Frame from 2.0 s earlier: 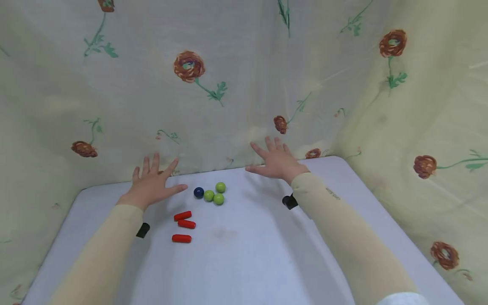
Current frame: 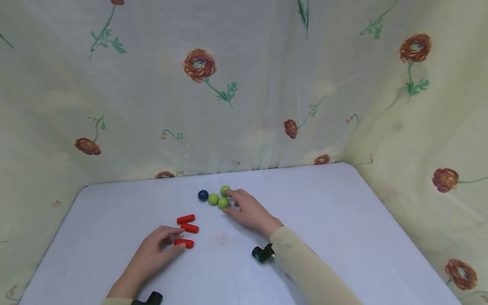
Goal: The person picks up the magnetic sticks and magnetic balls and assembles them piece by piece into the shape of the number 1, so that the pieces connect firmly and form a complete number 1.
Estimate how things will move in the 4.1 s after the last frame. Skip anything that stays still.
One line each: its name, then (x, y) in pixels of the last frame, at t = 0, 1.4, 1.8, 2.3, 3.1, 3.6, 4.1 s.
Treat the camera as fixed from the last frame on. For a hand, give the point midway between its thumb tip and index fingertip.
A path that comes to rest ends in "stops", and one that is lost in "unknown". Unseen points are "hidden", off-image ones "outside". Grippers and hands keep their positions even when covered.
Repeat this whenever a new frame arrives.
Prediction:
green magnetic ball: (223, 203) (243, 209) stops
red magnetic stick: (184, 243) (184, 244) (184, 243) (184, 243) (200, 238) (216, 235) (229, 230)
left hand: (196, 233) (194, 238) (195, 238) (194, 237) (209, 235) (223, 232) (236, 227)
right hand: (230, 198) (248, 204) stops

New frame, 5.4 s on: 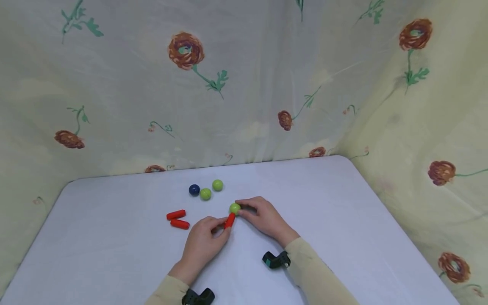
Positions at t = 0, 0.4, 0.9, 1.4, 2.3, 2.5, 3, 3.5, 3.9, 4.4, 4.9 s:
dark blue magnetic ball: (194, 190) (194, 190) (194, 190) (194, 190) (194, 190) (194, 190) (191, 189) (193, 195) (214, 222) (220, 236) (225, 239)
left hand: (236, 219) (237, 221) (238, 221) (236, 220) (200, 187) (202, 186) (201, 186) (203, 193) (223, 217) (230, 229) (234, 234)

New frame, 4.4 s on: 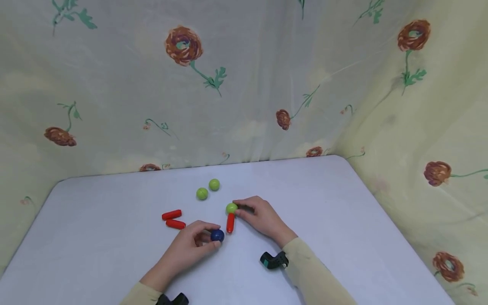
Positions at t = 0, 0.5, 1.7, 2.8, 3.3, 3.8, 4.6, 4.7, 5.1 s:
dark blue magnetic ball: (217, 236) (222, 240) (227, 238) stops
left hand: (227, 230) (231, 234) (234, 233) (234, 234) (231, 232) (189, 219) (187, 227) stops

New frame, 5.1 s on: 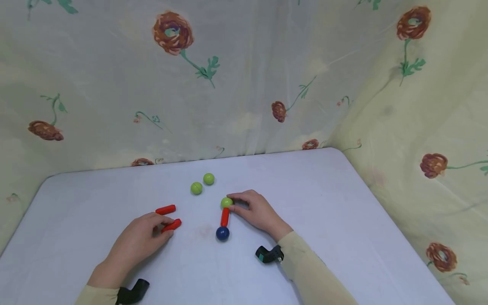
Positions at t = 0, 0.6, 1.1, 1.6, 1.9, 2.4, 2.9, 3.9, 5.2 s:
red magnetic stick: (172, 225) (175, 225) (188, 230) (194, 232) (198, 236) (204, 244) (211, 248) (213, 246) (214, 243)
left hand: (183, 224) (186, 222) (198, 227) (204, 230) (206, 233) (212, 240) (219, 243) (222, 241) (222, 237)
right hand: (234, 200) (234, 200) (234, 200) (234, 200) (235, 199) (235, 199) (235, 199) (238, 199) (230, 225)

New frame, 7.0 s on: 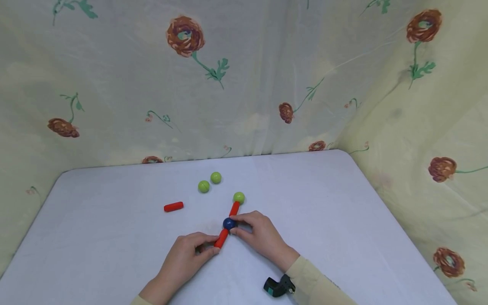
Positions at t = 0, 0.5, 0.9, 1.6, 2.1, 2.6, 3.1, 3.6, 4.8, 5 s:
red magnetic stick: (234, 209) (235, 209) (235, 208) (235, 207) (235, 204) (236, 202) stops
dark blue magnetic ball: (229, 224) (229, 224) (229, 223) (229, 221) (229, 218) (230, 215) stops
red magnetic stick: (221, 239) (222, 239) (221, 237) (221, 236) (221, 232) (221, 229) stops
green magnetic ball: (204, 186) (204, 186) (204, 186) (204, 186) (204, 186) (204, 186) (204, 186) (203, 186) (199, 196) (198, 203)
left hand: (227, 239) (227, 239) (226, 237) (225, 236) (209, 221) (199, 199) (206, 186) (212, 183) (208, 194) (207, 202)

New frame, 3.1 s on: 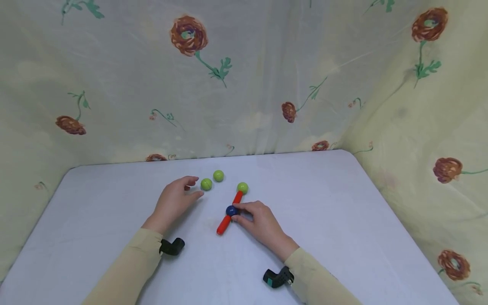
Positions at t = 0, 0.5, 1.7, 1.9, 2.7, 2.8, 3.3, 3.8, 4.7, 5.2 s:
green magnetic ball: (206, 184) (206, 184) (201, 194) (200, 201) (201, 224) (201, 226) (203, 230) (206, 235) (210, 241) (213, 241)
left hand: (208, 184) (214, 181) (210, 192) (209, 200) (211, 221) (211, 222) (212, 227) (214, 232) (219, 238) (222, 237)

